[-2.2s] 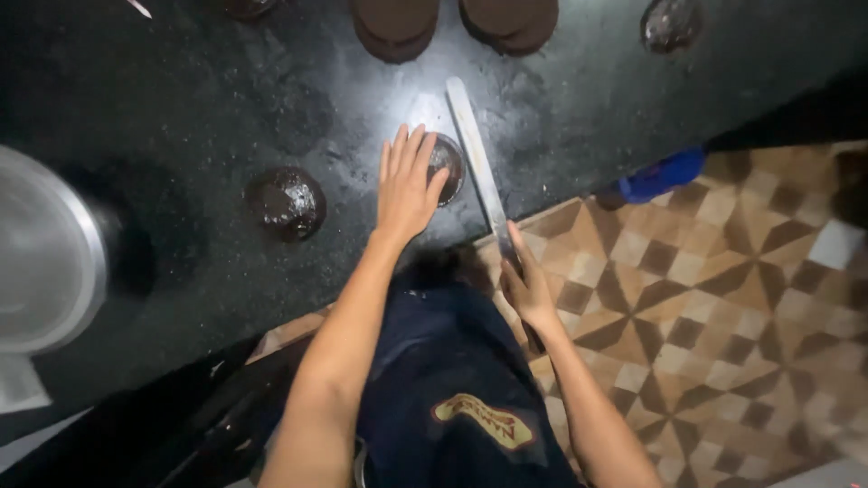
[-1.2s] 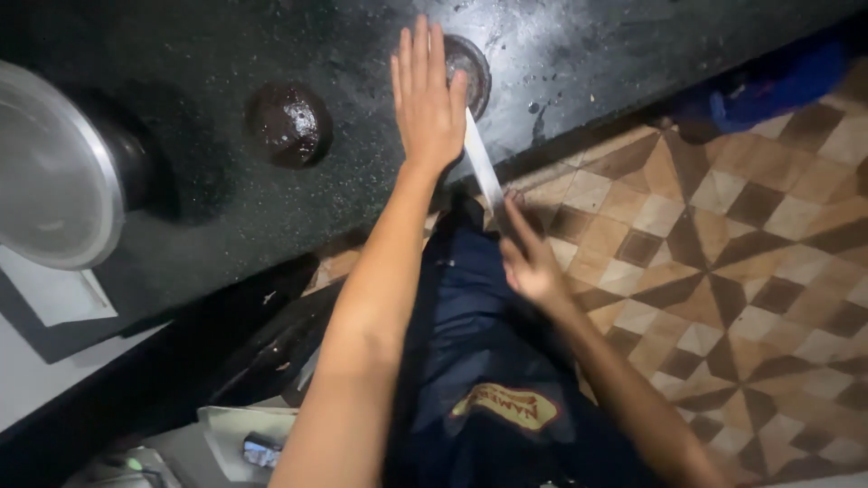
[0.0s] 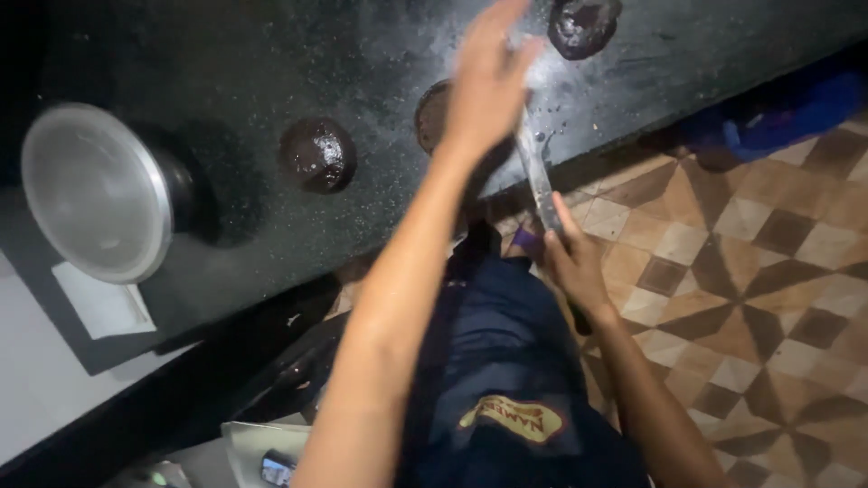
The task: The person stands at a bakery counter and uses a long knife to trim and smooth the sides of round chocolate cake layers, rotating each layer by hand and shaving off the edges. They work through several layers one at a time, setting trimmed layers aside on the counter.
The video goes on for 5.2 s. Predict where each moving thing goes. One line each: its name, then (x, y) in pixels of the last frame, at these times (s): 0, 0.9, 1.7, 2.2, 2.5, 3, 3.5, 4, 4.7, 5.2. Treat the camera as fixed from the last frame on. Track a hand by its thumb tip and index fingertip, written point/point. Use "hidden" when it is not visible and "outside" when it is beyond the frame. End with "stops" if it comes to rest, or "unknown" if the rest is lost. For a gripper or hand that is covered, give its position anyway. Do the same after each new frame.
long steel knife: (538, 183) (500, 195) (462, 179) (451, 190) (458, 209) (451, 230) (489, 135) (485, 135) (480, 188) (465, 194)
thin chocolate cake layer: hidden hidden hidden hidden hidden (396, 99) (335, 60) stops
left hand: (535, 47)/(520, 3) (457, 111)/(441, 76) (445, 102)/(427, 67) (442, 99)/(423, 69) (440, 100)/(422, 73) (394, 93)/(384, 80) (456, 120)/(431, 76) (453, 116)/(427, 74) (451, 108)/(424, 66) (449, 103)/(424, 64)
right hand: (545, 235)/(553, 195) (518, 277)/(522, 240) (476, 229)/(479, 191) (464, 235)/(464, 197) (483, 257)/(478, 222) (506, 296)/(499, 260) (516, 216)/(518, 176) (512, 216)/(515, 176) (506, 268)/(506, 232) (493, 261)/(492, 229)

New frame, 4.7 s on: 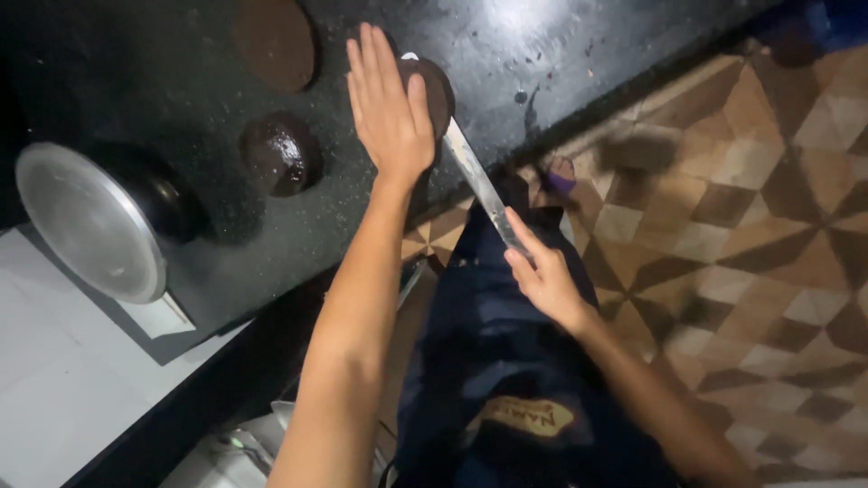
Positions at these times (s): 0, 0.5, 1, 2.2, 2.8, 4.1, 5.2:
long steel knife: (471, 165) (458, 172) (449, 181) (483, 220) (509, 193) (525, 115) (465, 104)
round chocolate cake: (418, 100) (415, 91) (414, 88) (398, 103) (410, 119) outside outside
round chocolate cake: (281, 153) (281, 153) (281, 153) (281, 153) (281, 153) (358, 123) (405, 109)
thin chocolate cake layer: (275, 41) (275, 41) (275, 41) (281, 44) (408, 106) outside outside
left hand: (416, 78)/(374, 30) (413, 72)/(374, 27) (415, 70)/(376, 34) (280, 39)/(246, 14) (410, 121)/(389, 60) (356, 123)/(317, 101) (435, 100)/(374, 59)
right hand: (509, 255)/(507, 213) (496, 247)/(494, 207) (488, 241)/(482, 199) (549, 268)/(558, 244) (556, 250)/(566, 245) (559, 210)/(561, 227) (519, 200)/(511, 150)

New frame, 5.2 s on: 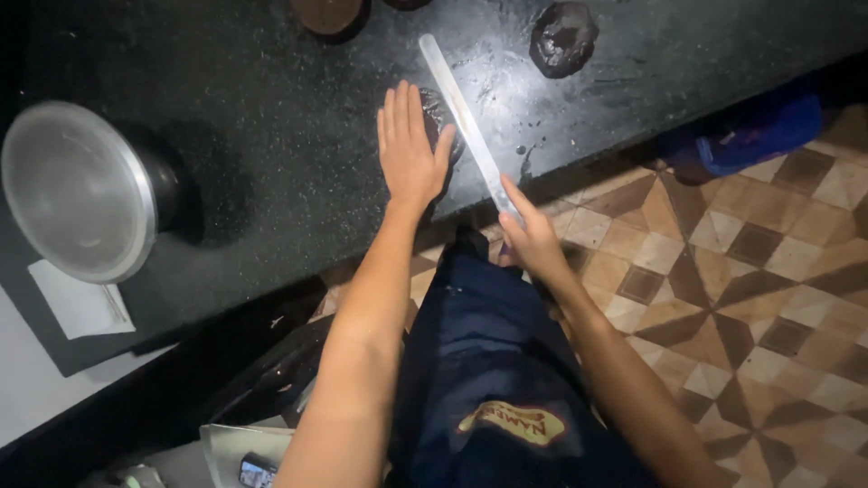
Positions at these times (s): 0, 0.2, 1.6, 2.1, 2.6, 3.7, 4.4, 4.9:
long steel knife: (473, 138) (486, 186) (447, 91) (464, 124) (480, 198) (429, 201) (503, 190) (467, 150)
round chocolate cake: (429, 130) (430, 129) (424, 132) (426, 149) (428, 149) (424, 138) (412, 138) (421, 137)
ragged chocolate cake top: hidden hidden (457, 100) (535, 56) stops
left hand: (452, 130)/(411, 88) (450, 125)/(412, 85) (434, 92)/(391, 50) (403, 145)/(387, 134) (437, 123)/(413, 84) (432, 126)/(415, 95) (295, 139)/(269, 129) (437, 123)/(406, 80)
right hand: (504, 222)/(503, 180) (513, 262)/(513, 222) (475, 187)/(471, 147) (487, 209)/(490, 169) (502, 270)/(503, 233) (451, 238)/(446, 202) (533, 273)/(534, 237) (495, 225)/(495, 185)

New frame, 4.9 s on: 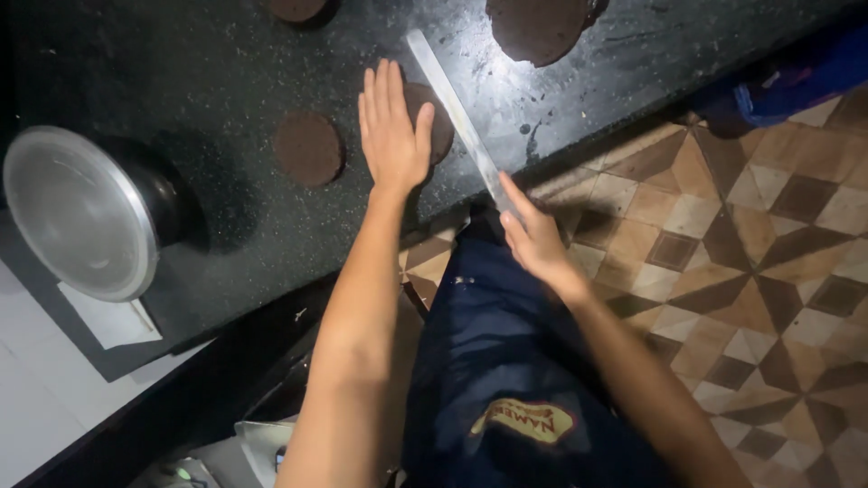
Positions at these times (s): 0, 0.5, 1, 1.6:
long steel knife: (468, 136) (454, 155) (458, 135) (447, 182)
left hand: (431, 109)/(393, 65) (422, 101)/(388, 61) (411, 112)/(354, 87) (404, 102)/(369, 72)
right hand: (505, 216)/(503, 171) (481, 219)/(481, 177) (503, 202)/(493, 159) (479, 229)/(469, 190)

